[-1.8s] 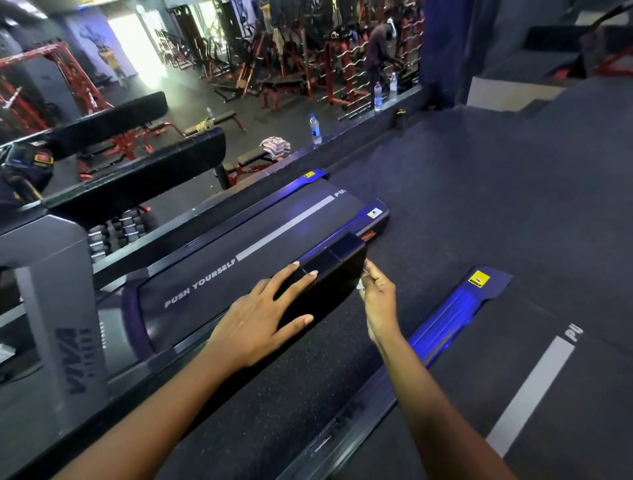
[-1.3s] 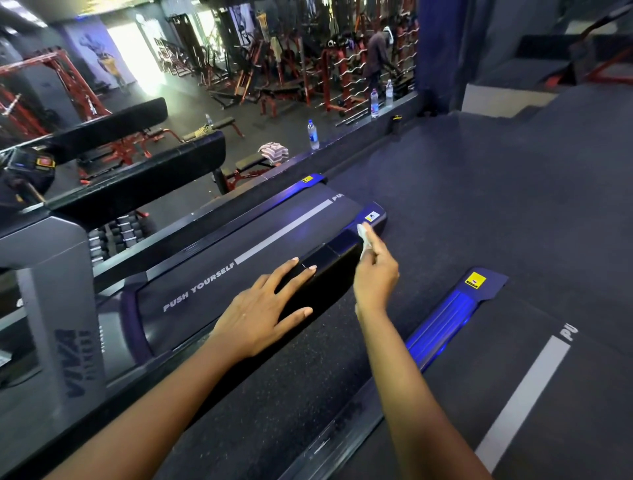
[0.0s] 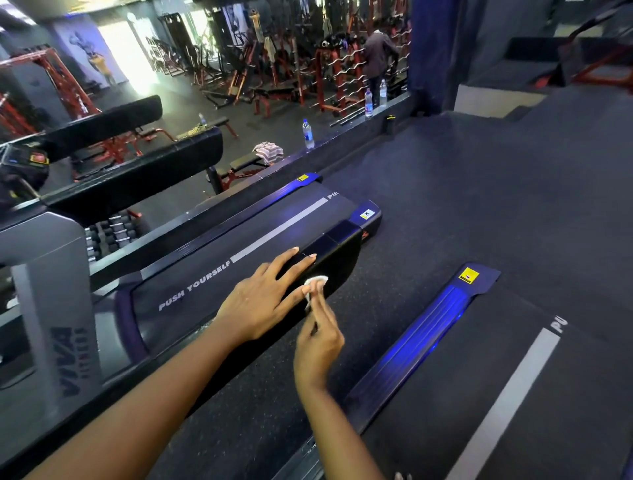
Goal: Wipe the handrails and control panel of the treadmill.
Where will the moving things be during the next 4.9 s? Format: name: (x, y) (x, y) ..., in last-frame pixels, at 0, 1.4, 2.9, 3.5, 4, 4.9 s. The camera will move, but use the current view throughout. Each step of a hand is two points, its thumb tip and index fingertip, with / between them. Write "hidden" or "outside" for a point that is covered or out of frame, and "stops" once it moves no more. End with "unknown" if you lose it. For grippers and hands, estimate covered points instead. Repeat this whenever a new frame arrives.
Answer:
small white cleaning wipe: (315, 285) (284, 296) (297, 307) (321, 269) (269, 330) (288, 331)
left hand: (308, 289)/(316, 248) (243, 349)/(248, 296) (239, 347)/(243, 298) (235, 346)/(242, 296) (178, 385)/(187, 331) (178, 386)/(187, 334)
right hand: (308, 310)/(313, 287) (281, 314)/(278, 289) (290, 323)/(299, 300) (316, 290)/(318, 267) (283, 345)/(273, 325) (289, 338)/(288, 321)

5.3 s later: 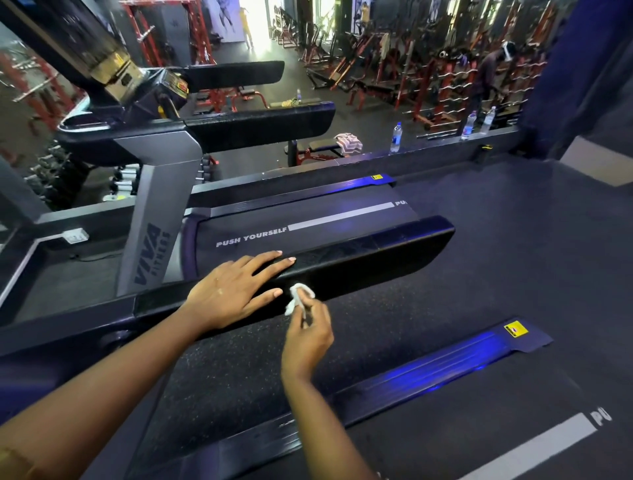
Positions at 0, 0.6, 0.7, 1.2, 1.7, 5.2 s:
small white cleaning wipe: (299, 296) (339, 272) (304, 279) (249, 295) (157, 304) (293, 306)
left hand: (280, 288)/(289, 256) (246, 297)/(258, 261) (231, 302)/(242, 266) (225, 304)/(234, 270) (141, 390)/(126, 328) (241, 326)/(233, 279)
right hand: (295, 310)/(294, 296) (331, 284)/(336, 270) (303, 291)/(306, 276) (256, 303)/(249, 289) (181, 309)/(166, 310) (313, 315)/(294, 312)

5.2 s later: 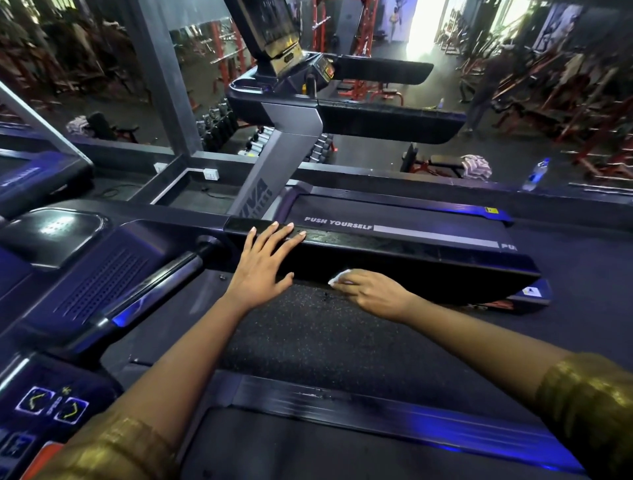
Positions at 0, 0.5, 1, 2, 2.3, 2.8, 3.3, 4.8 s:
small white cleaning wipe: (339, 278) (373, 282) (408, 286) (309, 234) (370, 241) (425, 246) (442, 249) (509, 297)
left hand: (291, 274)/(300, 232) (293, 275)/(299, 233) (294, 275)/(298, 233) (243, 266)/(234, 219) (289, 267)/(289, 221) (390, 274)/(408, 230) (428, 274)/(447, 236) (486, 308)/(514, 268)

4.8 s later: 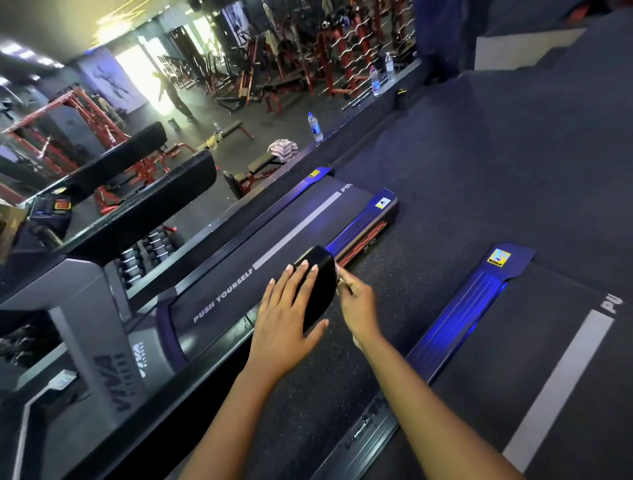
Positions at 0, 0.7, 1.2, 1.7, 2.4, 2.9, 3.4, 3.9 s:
small white cleaning wipe: (339, 279) (342, 284) (346, 323) (463, 328) outside outside outside (632, 63)
left hand: (326, 319)/(312, 267) (327, 325)/(312, 271) (323, 314)/(307, 266) (422, 326)/(414, 285) outside outside/(627, 73) outside/(623, 74) (610, 80)/(594, 77)
right hand: (337, 288)/(331, 263) (342, 295)/(338, 272) (348, 325)/(343, 314) (464, 326)/(459, 316) outside outside outside outside/(626, 62)

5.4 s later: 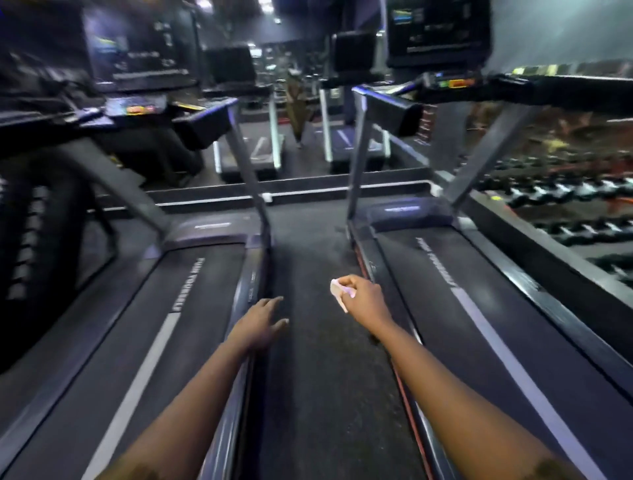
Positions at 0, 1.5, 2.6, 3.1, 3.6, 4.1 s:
small white cleaning wipe: (341, 292) (217, 132) (203, 111) (199, 131) (196, 133) (205, 127)
left hand: (284, 318)/(277, 295) (208, 149)/(186, 128) (206, 126)/(184, 116) (204, 108)/(186, 111) (203, 110)/(186, 114) (206, 113)/(187, 113)
right hand: (333, 282)/(332, 286) (220, 134)/(218, 124) (214, 117)/(204, 109) (207, 142)/(202, 129) (204, 142)/(200, 132) (213, 137)/(209, 126)

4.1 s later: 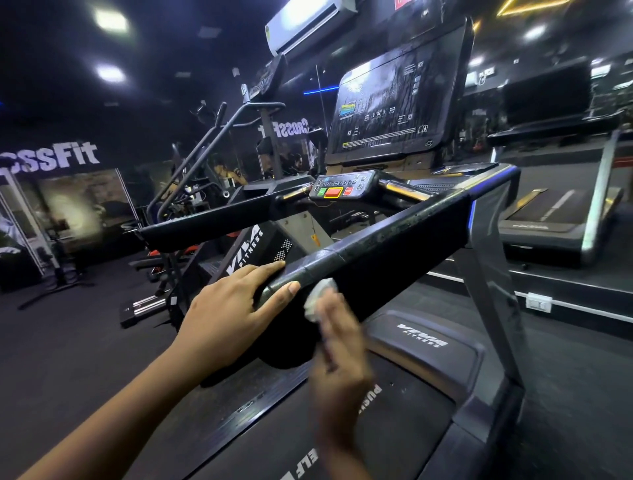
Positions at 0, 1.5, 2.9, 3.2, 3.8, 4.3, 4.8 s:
small white cleaning wipe: (318, 298) (408, 209) (435, 242) (384, 265) (453, 245) (410, 211) (434, 192)
left hand: (292, 290)/(290, 255) (350, 287)/(347, 227) (394, 282)/(395, 220) (400, 278)/(394, 221) (399, 277)/(396, 219) (403, 261)/(399, 212) (422, 253)/(415, 205)
right hand: (331, 330)/(329, 298) (418, 228)/(397, 211) (440, 274)/(441, 243) (392, 296)/(388, 266) (453, 269)/(454, 246) (433, 229)/(416, 206) (452, 200)/(437, 191)

